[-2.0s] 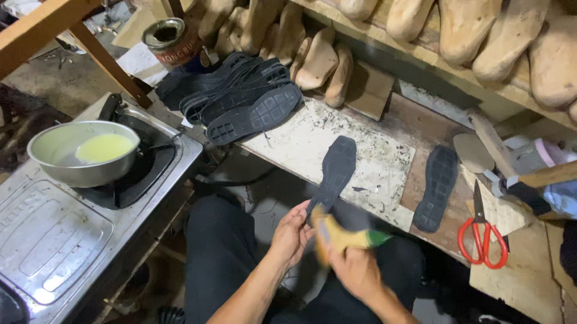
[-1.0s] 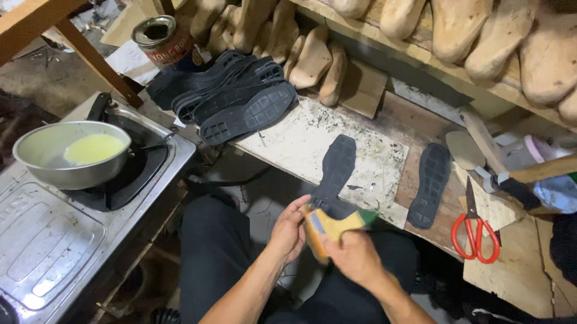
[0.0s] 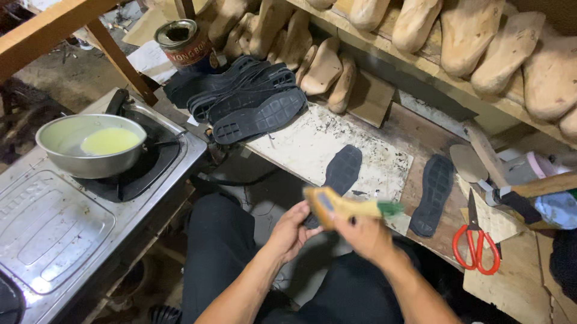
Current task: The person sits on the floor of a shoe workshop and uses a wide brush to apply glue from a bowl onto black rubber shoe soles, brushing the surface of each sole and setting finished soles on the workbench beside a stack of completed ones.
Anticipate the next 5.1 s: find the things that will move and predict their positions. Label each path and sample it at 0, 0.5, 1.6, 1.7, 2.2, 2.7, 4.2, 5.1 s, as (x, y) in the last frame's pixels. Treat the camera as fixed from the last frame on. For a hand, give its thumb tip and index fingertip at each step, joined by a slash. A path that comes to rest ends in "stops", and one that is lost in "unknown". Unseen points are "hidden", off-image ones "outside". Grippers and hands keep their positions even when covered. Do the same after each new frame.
wide brush with green-tipped handle: (343, 208) (328, 196) (329, 265) (329, 267) (368, 225) (401, 132) (420, 153) (352, 186)
black rubber shoe sole: (337, 180) (334, 177) (367, 145) (360, 170) (353, 174) (350, 179) (352, 183) (333, 185)
left hand: (303, 206)/(315, 200) (290, 196)/(308, 191) (330, 166)/(341, 163) (325, 182)/(338, 196) (316, 203)/(317, 198) (319, 209)/(318, 200) (322, 220)/(313, 193) (294, 208)/(303, 205)
right hand: (329, 218)/(333, 210) (330, 202)/(335, 186) (317, 269)/(325, 271) (318, 270)/(325, 271) (355, 228)/(354, 219) (387, 135)/(394, 142) (404, 153)/(413, 164) (345, 193)/(350, 176)

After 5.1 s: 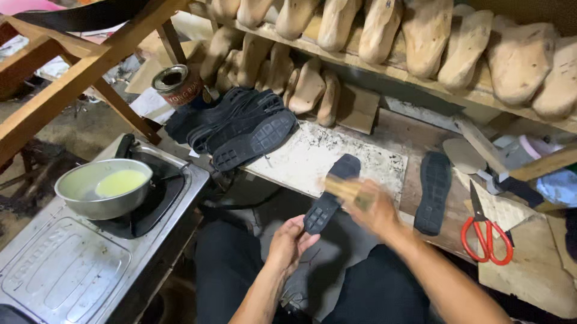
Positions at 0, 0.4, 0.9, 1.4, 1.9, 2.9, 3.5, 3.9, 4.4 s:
wide brush with green-tipped handle: (347, 191) (336, 211) (347, 190) (345, 282) hidden hidden (329, 268) (351, 246) (335, 159)
black rubber shoe sole: (332, 193) (338, 189) (331, 196) (334, 193) (441, 202) (436, 192) (432, 185) stops
black rubber shoe sole: (254, 141) (254, 141) (254, 141) (254, 141) (254, 141) (254, 141) (253, 135) (315, 185) (314, 189)
left hand: (299, 221)/(307, 217) (305, 227)/(315, 222) (305, 230)/(312, 224) (305, 226)/(312, 219) (414, 223)/(415, 207) (412, 219)/(412, 210) (235, 165)/(230, 142) (294, 213)/(278, 194) (290, 220)/(294, 209)
right hand: (342, 199)/(343, 181) (333, 222)/(339, 216) (341, 198)/(346, 183) (339, 291)/(336, 279) (322, 282)/(328, 282) (317, 276)/(328, 272) (311, 265)/(316, 258) (340, 251)/(336, 241) (332, 167)/(341, 166)

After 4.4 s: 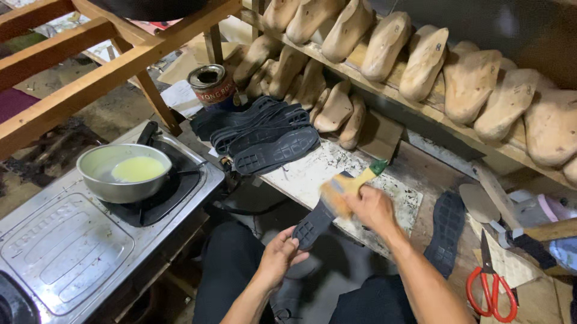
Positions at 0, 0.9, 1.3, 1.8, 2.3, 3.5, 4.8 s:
wide brush with green-tipped handle: (350, 187) (378, 196) (370, 212) (339, 255) (363, 258) (350, 281) (349, 263)
black rubber shoe sole: (323, 212) (320, 218) (325, 219) (337, 211) (335, 213) stops
left hand: (295, 240)/(300, 229) (284, 234)/(297, 227) (290, 233)/(307, 229) (302, 235)/(314, 228) (312, 234)/(322, 223) (309, 227)/(331, 228) (296, 226)/(323, 229)
right hand: (346, 195)/(354, 195) (360, 204)/(365, 209) (352, 224)/(354, 227) (333, 247)/(340, 242) (342, 263)/(343, 257) (339, 288)/(338, 269) (338, 280)/(336, 268)

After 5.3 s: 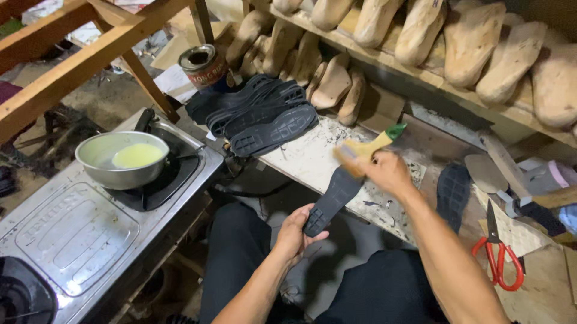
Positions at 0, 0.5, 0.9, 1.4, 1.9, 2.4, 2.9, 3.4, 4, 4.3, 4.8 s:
wide brush with green-tipped handle: (364, 151) (420, 169) (429, 174) (435, 177) (360, 180) (366, 181) (367, 194) (396, 163) (420, 162) (413, 163) (377, 153)
black rubber shoe sole: (334, 197) (346, 184) (353, 175) (356, 181) (357, 178) (356, 177) (361, 177) (345, 194) (349, 190) (347, 186) (328, 188)
left hand: (304, 209)/(318, 206) (324, 223)/(324, 203) (333, 201)/(334, 185) (309, 207)/(299, 198) (326, 203)/(322, 193) (324, 202)/(323, 194) (317, 197)/(326, 197) (316, 219)/(313, 211) (327, 222)/(327, 198) (331, 218)/(326, 198) (301, 214)/(310, 208)
right hand: (355, 156)/(361, 157) (403, 161)/(401, 163) (414, 162)/(411, 162) (422, 166)/(417, 164) (355, 186)/(363, 185) (359, 186)/(365, 186) (353, 206)/(357, 207) (382, 170)/(389, 174) (401, 166)/(404, 170) (399, 167)/(404, 172) (369, 163)/(377, 171)

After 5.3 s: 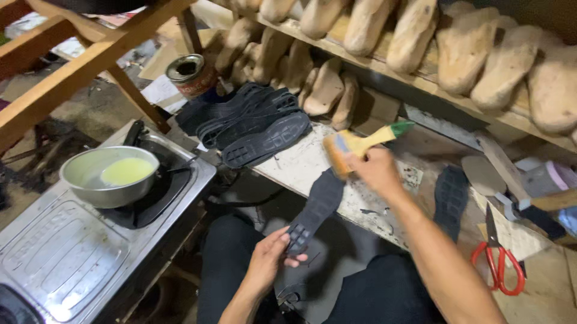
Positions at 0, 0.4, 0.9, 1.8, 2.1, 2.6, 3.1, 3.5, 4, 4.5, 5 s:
wide brush with green-tipped handle: (358, 146) (389, 146) (350, 213) (329, 297) (319, 282) (320, 282) (320, 281) (329, 282) (357, 201) (401, 161) (377, 227)
black rubber shoe sole: (316, 211) (304, 226) (271, 237) (430, 213) (448, 218) (450, 210) stops
black rubber shoe sole: (266, 140) (266, 140) (266, 140) (266, 140) (266, 140) (266, 140) (265, 141) (304, 165) (333, 213) (338, 212) (345, 209)
left hand: (285, 236)/(296, 227) (270, 255)/(281, 247) (242, 264)/(256, 245) (403, 248)/(408, 224) (432, 248)/(424, 230) (419, 244)/(415, 224) (239, 169)/(234, 146) (287, 197)/(278, 177) (300, 242)/(303, 227) (300, 242)/(306, 229) (311, 248)/(315, 235)
right hand: (343, 152)/(346, 146) (372, 141)/(378, 145) (360, 217)/(358, 206) (320, 302)/(320, 297) (325, 289)/(326, 284) (323, 288)/(327, 280) (314, 290)/(318, 279) (321, 285)/(326, 285) (353, 211)/(362, 213) (386, 168)/(397, 175) (360, 237)/(364, 240)

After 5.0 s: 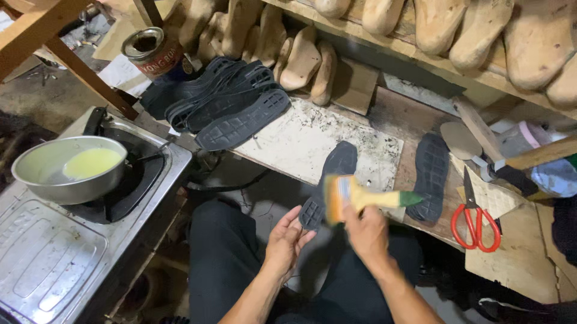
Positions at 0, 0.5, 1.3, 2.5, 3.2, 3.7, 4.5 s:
wide brush with green-tipped handle: (361, 198) (340, 231) (349, 233) (362, 153) (361, 210) (357, 167) (334, 239)
left hand: (297, 224)/(300, 211) (300, 220)/(302, 205) (306, 223)/(307, 205) (300, 215)/(307, 202) (288, 205)/(305, 194) (303, 214)/(307, 199) (293, 204)/(314, 194)
right hand: (344, 209)/(349, 212) (329, 235)/(332, 225) (340, 232)/(344, 230) (348, 165)/(354, 166) (337, 226)/(340, 221) (345, 180)/(362, 184) (327, 241)/(327, 229)

